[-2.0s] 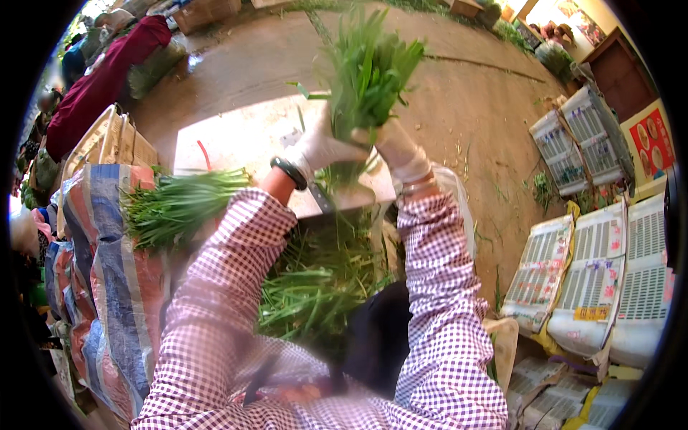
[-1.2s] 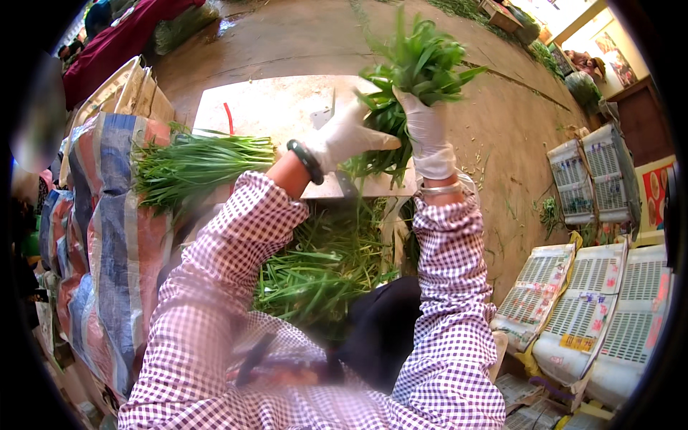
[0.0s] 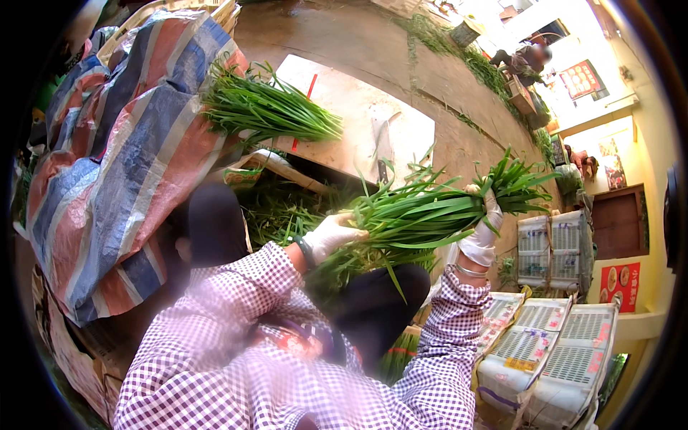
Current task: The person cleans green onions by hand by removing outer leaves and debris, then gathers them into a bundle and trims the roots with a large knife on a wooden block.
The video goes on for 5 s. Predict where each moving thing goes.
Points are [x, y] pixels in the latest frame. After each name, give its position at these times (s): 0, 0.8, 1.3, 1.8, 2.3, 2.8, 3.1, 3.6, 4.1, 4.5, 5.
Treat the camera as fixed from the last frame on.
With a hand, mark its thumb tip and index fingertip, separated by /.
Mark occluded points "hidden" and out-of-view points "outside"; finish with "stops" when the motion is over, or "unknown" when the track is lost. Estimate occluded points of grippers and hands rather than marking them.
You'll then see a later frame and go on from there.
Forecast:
bunch of green onions: [441, 211] [436, 220] [437, 222] [443, 220] [446, 221] [443, 231] [441, 231] [443, 233] [434, 230] [446, 234] [439, 232]
left hand: [363, 232]/[367, 218] [333, 233]/[334, 223] [349, 241]/[346, 240] [353, 242]/[353, 237] [333, 236]/[333, 237] [356, 239]/[366, 233] [355, 242]/[362, 232] [331, 247]/[330, 243] [361, 239]/[357, 235] [343, 235]/[342, 236] [350, 243]/[352, 225]
right hand: [490, 187]/[482, 182] [489, 199]/[490, 188] [482, 204]/[486, 195] [496, 205]/[493, 199] [505, 209]/[500, 204] [509, 226]/[506, 209] [504, 226]/[499, 214] [506, 225]/[505, 211] [477, 216]/[482, 206] [476, 220]/[487, 211] [503, 222]/[494, 216]

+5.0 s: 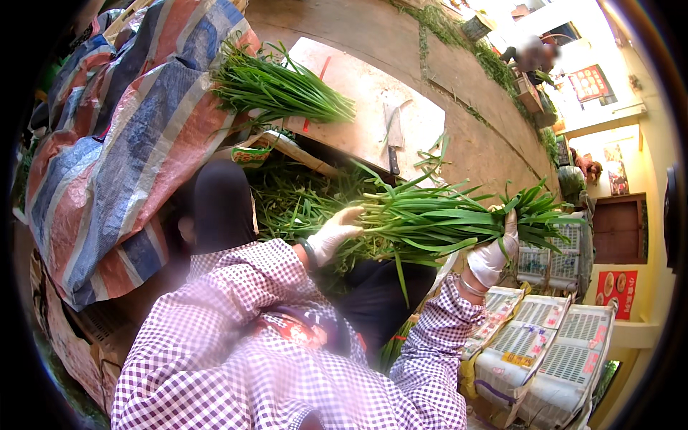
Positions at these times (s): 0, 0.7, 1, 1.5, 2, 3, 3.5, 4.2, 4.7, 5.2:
bunch of green onions: [451, 220] [444, 217] [447, 218] [441, 218] [452, 237] stops
left hand: [361, 227]/[362, 210] [357, 217]/[352, 211] [362, 214]/[357, 209] [364, 212]/[363, 209] [339, 231]/[336, 224] [340, 212]/[344, 211] [360, 209]/[368, 208] [360, 223]/[359, 219] [357, 225]/[358, 223] [354, 217]/[354, 219]
right hand: [514, 214]/[506, 207] [493, 204]/[489, 194] [490, 204]/[487, 194] [476, 207]/[484, 200] [519, 233]/[518, 217] [514, 237]/[514, 218] [504, 230]/[505, 212] [509, 230]/[511, 213] [499, 229]/[504, 213] [508, 234]/[507, 217]

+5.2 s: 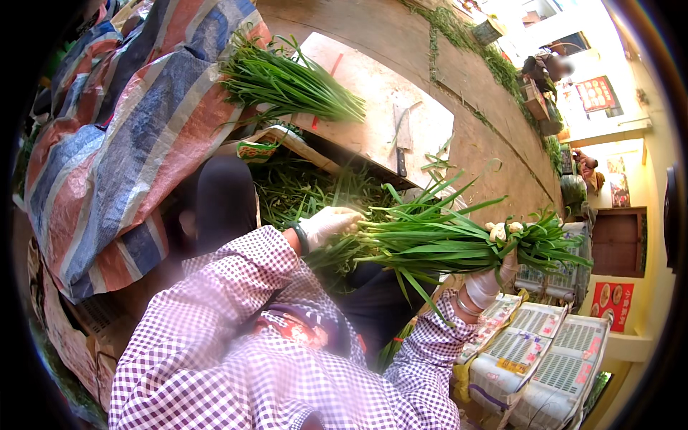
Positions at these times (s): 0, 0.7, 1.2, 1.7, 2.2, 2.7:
bunch of green onions: [457, 241] [444, 236] [457, 232] [462, 237] [447, 233] [440, 236]
left hand: [359, 218]/[359, 220] [345, 215]/[342, 220] [379, 238]/[378, 229] [341, 233]/[338, 227] [364, 212]/[385, 223] [354, 233]/[383, 230]
right hand: [513, 244]/[513, 227] [506, 229]/[504, 217] [509, 223]/[500, 214] [530, 239]/[525, 233] [510, 234]/[502, 229] [499, 233]/[492, 228]

